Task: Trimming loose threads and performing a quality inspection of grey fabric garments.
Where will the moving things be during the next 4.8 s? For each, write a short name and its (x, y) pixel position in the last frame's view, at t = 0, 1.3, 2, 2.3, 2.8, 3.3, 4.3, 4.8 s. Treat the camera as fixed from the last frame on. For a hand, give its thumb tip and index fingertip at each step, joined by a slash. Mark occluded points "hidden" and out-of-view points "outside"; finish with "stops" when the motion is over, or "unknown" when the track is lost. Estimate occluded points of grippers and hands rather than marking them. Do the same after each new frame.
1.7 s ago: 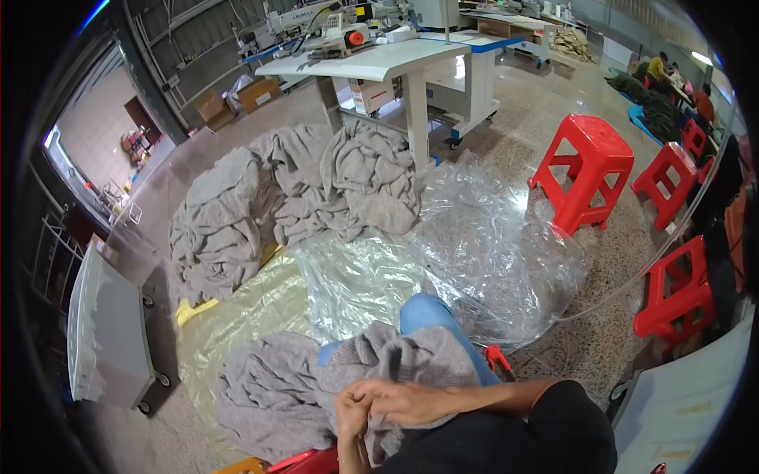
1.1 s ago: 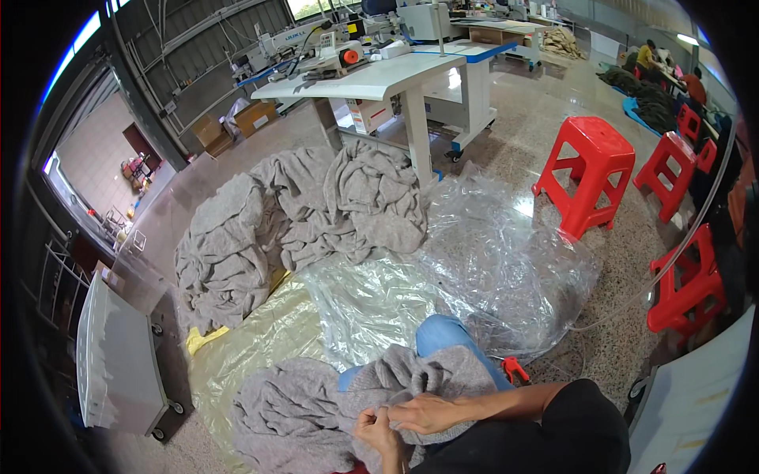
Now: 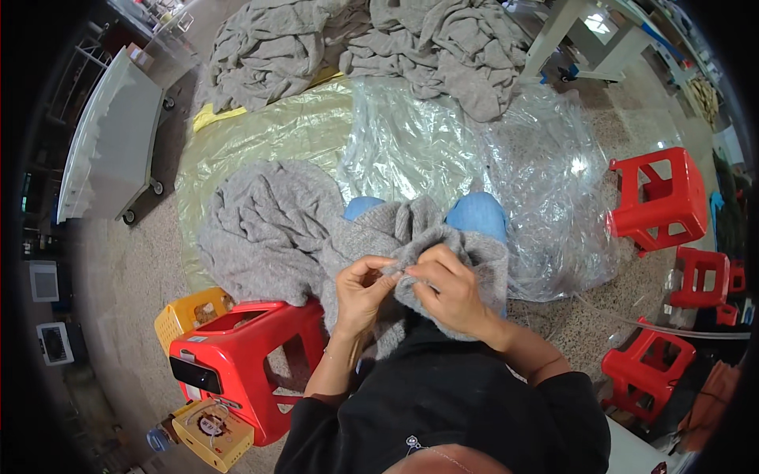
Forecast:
grey knit cardigan: (415, 249) (412, 262) (410, 257) (409, 255) (406, 255) (408, 250) (424, 261) (402, 259)
left hand: (397, 276)/(396, 263) (369, 272)/(368, 274) (404, 277)/(399, 268) (401, 268)/(397, 258) (407, 275)/(406, 267) (389, 266)/(386, 260) (332, 266)/(337, 263) (348, 262)/(352, 263)
right hand: (422, 281)/(414, 269) (491, 246)/(483, 231) (407, 256)/(413, 259) (408, 254)/(411, 255) (407, 251)/(413, 249) (397, 277)/(409, 272) (472, 263)/(469, 246) (460, 261)/(443, 245)

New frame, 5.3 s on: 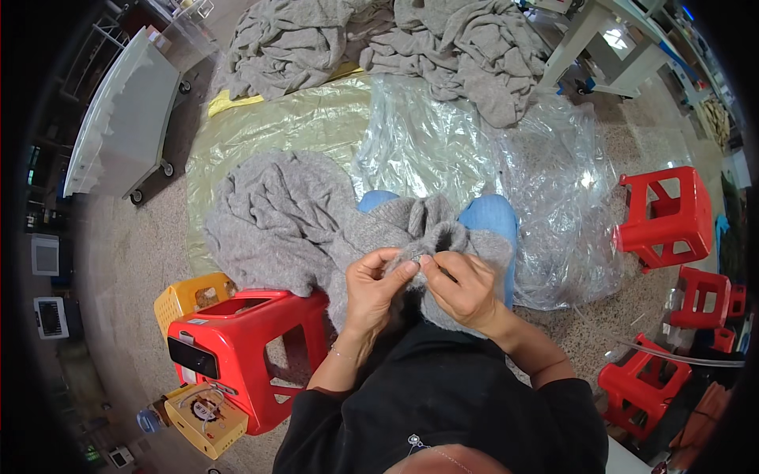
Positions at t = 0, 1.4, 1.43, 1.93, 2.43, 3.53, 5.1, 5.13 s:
left hand: (411, 263)/(408, 255) (397, 272)/(405, 260) (397, 272)/(406, 262) (385, 270)/(392, 258) (401, 262)/(402, 257) (409, 264)/(408, 255) (372, 245)/(374, 251) (376, 245)/(378, 250)
right hand: (435, 274)/(426, 264) (432, 278)/(428, 264) (431, 279)/(428, 266) (464, 253)/(460, 243) (415, 254)/(418, 248) (415, 245)/(421, 244) (511, 265)/(504, 251) (513, 265)/(505, 250)

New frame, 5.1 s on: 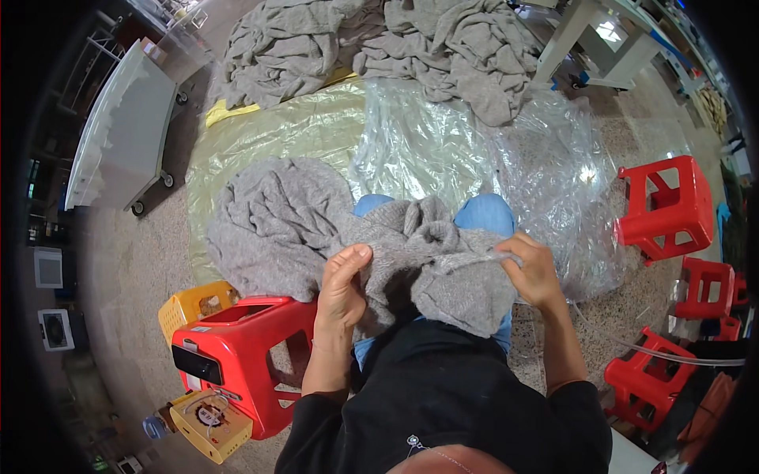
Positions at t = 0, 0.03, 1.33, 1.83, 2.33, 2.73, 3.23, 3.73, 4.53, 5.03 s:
grey knit cardigan: (427, 256) (426, 256) (413, 248) (412, 247) (409, 248) (409, 248) (405, 249) (407, 260) (409, 257) (408, 253)
left hand: (365, 249)/(368, 255) (369, 249)/(372, 253) (413, 263)/(414, 257) (412, 267)/(407, 257) (404, 273)/(402, 268) (399, 276)/(394, 271) (405, 279)/(404, 273) (375, 263)/(380, 267) (402, 272)/(399, 261) (396, 268)/(394, 260)
right hand: (507, 263)/(499, 249) (509, 262)/(500, 248) (439, 272)/(433, 267) (435, 275)/(425, 269) (428, 289)/(429, 278) (424, 285)/(426, 274) (431, 283)/(428, 268) (433, 252)/(428, 243) (410, 259)/(415, 261) (405, 262)/(410, 257)

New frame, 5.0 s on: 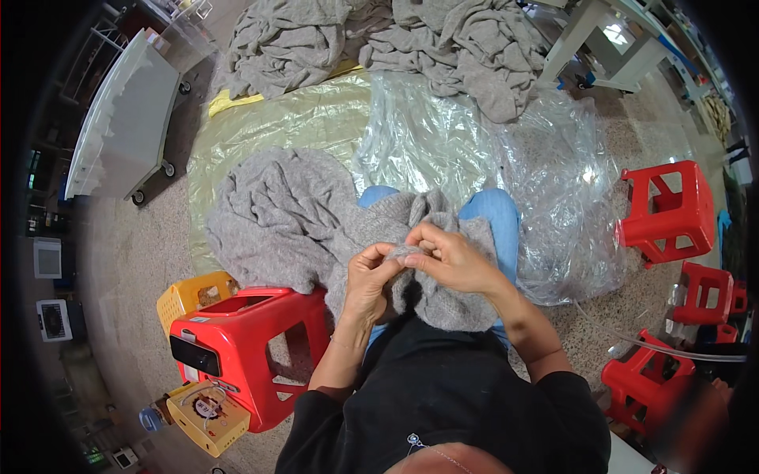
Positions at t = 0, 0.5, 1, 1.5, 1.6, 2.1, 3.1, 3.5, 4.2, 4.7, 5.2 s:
grey knit cardigan: (415, 246) (429, 247) (427, 244) (434, 251) (435, 250) (416, 244) (410, 244) (407, 244) (412, 242) (532, 190) (542, 53)
left hand: (402, 260)/(400, 253) (380, 262)/(380, 258) (376, 253)/(377, 252) (366, 260)/(365, 259) (366, 254)/(368, 254) (408, 257)/(411, 254) (411, 269)/(409, 264) (409, 275)/(408, 273) (411, 274)/(399, 262) (387, 271)/(397, 237) (440, 286)/(440, 247)
right hand: (412, 255)/(417, 250) (393, 268)/(397, 255) (393, 273)/(394, 263) (486, 250)/(487, 238) (494, 245)/(495, 232) (447, 279)/(435, 273) (443, 269)/(427, 258) (433, 287)/(431, 279) (436, 272)/(426, 258) (722, 173)/(734, 160) unknown

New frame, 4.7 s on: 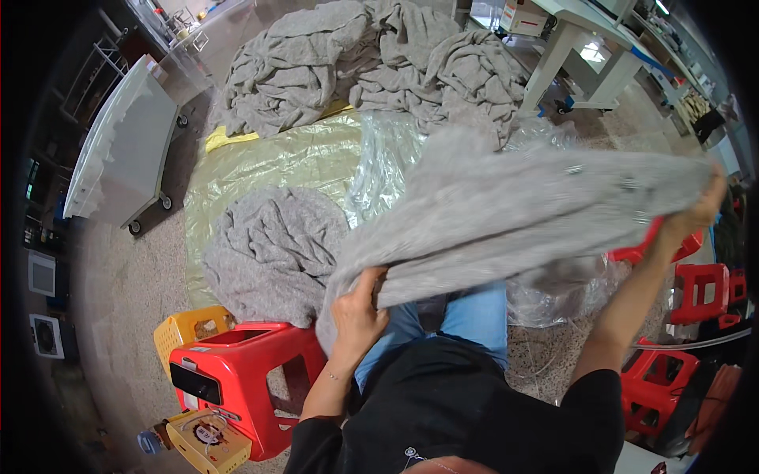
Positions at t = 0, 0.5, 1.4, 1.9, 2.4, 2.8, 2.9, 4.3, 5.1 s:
grey knit cardigan: (504, 213) (510, 91) (501, 8) (417, 57) hidden hidden hidden hidden hidden
grey knit cardigan: (273, 252) (273, 252) (273, 252) (273, 252) (273, 252) (263, 273) (264, 263) (457, 312) (416, 312)
left hand: (381, 302)/(389, 269) (432, 313)/(430, 277) (372, 297)/(367, 285) (353, 296)/(350, 291) (335, 307)/(326, 336) (311, 302)/(304, 308) (291, 292)/(286, 295) (358, 326)/(352, 321) (321, 328)/(330, 323)

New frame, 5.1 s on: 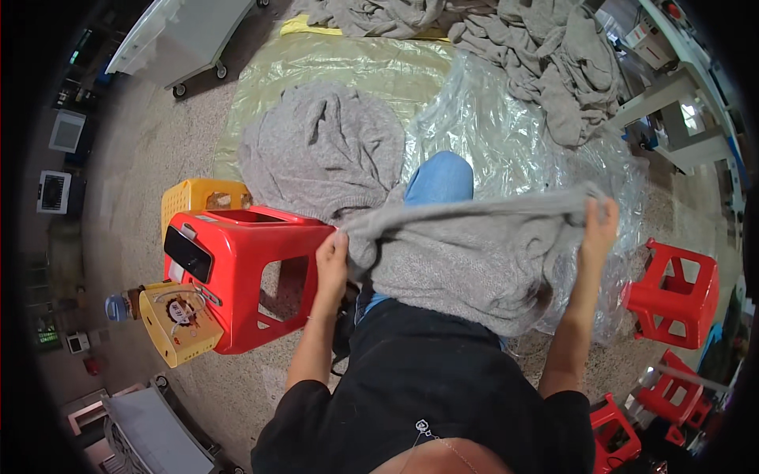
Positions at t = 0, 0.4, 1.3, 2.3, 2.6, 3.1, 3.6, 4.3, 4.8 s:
grey knit cardigan: (463, 255) (494, 265) (472, 245) (472, 237) (475, 236) (475, 237) (487, 232) (478, 233) (483, 226)
left hand: (346, 233)/(358, 231) (437, 197)/(432, 187) (439, 248)/(451, 235) (438, 245)/(445, 236) (441, 241)/(445, 234) (435, 228)/(437, 224) (438, 232)/(442, 229) (434, 243)/(440, 235) (441, 242)/(447, 234)
right hand: (590, 203)/(594, 199) (647, 292)/(655, 280) (467, 253)/(467, 236) (458, 255)/(455, 240) (454, 253)/(453, 236) (447, 258)/(446, 240) (458, 260)/(464, 245) (461, 250)/(460, 234) (459, 245)/(464, 237)

